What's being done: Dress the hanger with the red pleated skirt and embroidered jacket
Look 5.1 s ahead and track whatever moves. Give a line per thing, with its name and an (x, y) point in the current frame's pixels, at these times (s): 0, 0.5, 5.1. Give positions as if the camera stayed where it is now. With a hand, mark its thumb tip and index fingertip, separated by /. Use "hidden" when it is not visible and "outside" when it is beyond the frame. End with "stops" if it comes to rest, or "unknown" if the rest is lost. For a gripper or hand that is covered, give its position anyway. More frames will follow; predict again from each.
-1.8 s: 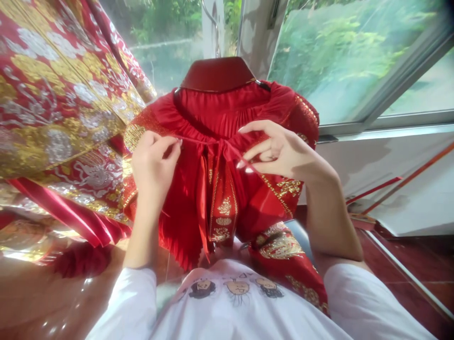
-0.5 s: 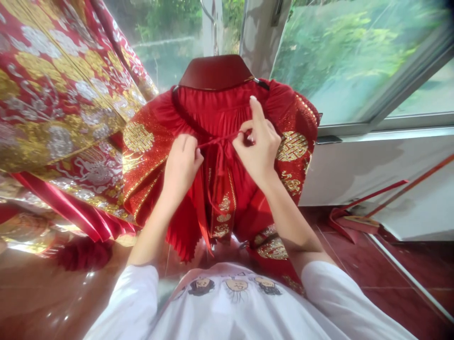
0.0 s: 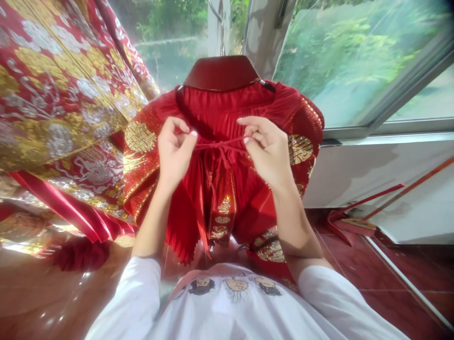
red and gold embroidered jacket: (271, 255) (271, 255) (114, 110)
left hand: (198, 132)/(191, 133) (205, 138)/(190, 139) (158, 81)/(156, 80)
right hand: (246, 140)/(236, 124) (248, 128)/(254, 123) (160, 79)/(154, 64)

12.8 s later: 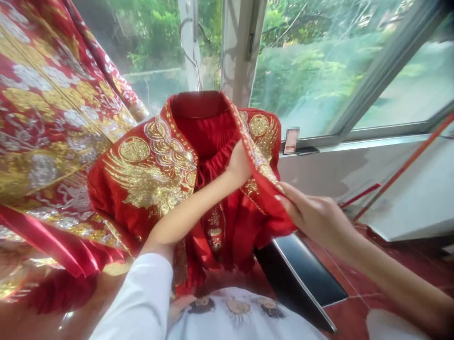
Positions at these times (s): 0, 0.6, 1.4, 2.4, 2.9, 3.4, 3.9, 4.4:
red pleated skirt with drawstring: (223, 208) (211, 220) (211, 220) (211, 220) (211, 220) (211, 220) hidden hidden
red and gold embroidered jacket: (192, 184) (214, 177) (210, 178) (210, 175) (215, 166) (212, 161) (212, 169) (210, 167)
right hand: (283, 197)/(268, 188) (225, 96)/(236, 112) (256, 135)/(268, 113) (222, 213)/(220, 198) (233, 222)/(240, 214) (207, 225)/(207, 211) (234, 252)/(238, 247) (227, 252)/(229, 246)

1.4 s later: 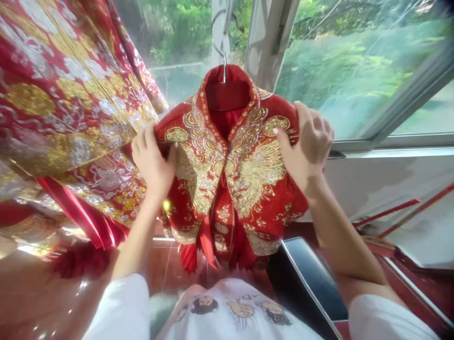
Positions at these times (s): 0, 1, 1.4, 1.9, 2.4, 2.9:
red and gold embroidered jacket: (226, 170) (226, 168) (229, 161) (227, 156) (225, 164) (224, 162)
left hand: (179, 146)/(154, 124) (224, 215)/(222, 226) (204, 227)/(200, 224) (224, 216)/(223, 217) (200, 232)/(203, 239) (215, 243)/(212, 239)
right hand: (278, 130)/(294, 107) (235, 206)/(234, 192) (243, 218)/(251, 211) (217, 217)/(218, 205) (241, 248)/(245, 243) (234, 245)/(236, 241)

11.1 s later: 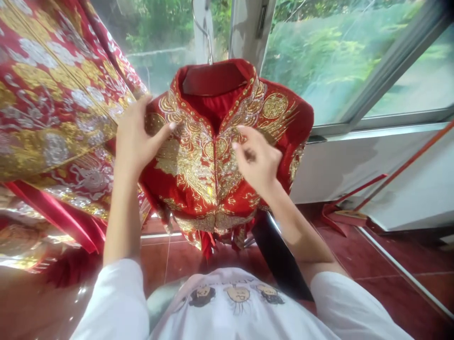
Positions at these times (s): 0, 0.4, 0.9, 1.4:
left hand: (173, 124)/(154, 99) (176, 118)/(164, 105) (196, 126)/(193, 87) (201, 129)/(204, 129)
right hand: (240, 143)/(238, 126) (216, 148)/(210, 138) (213, 143)/(211, 130) (217, 149)/(213, 152)

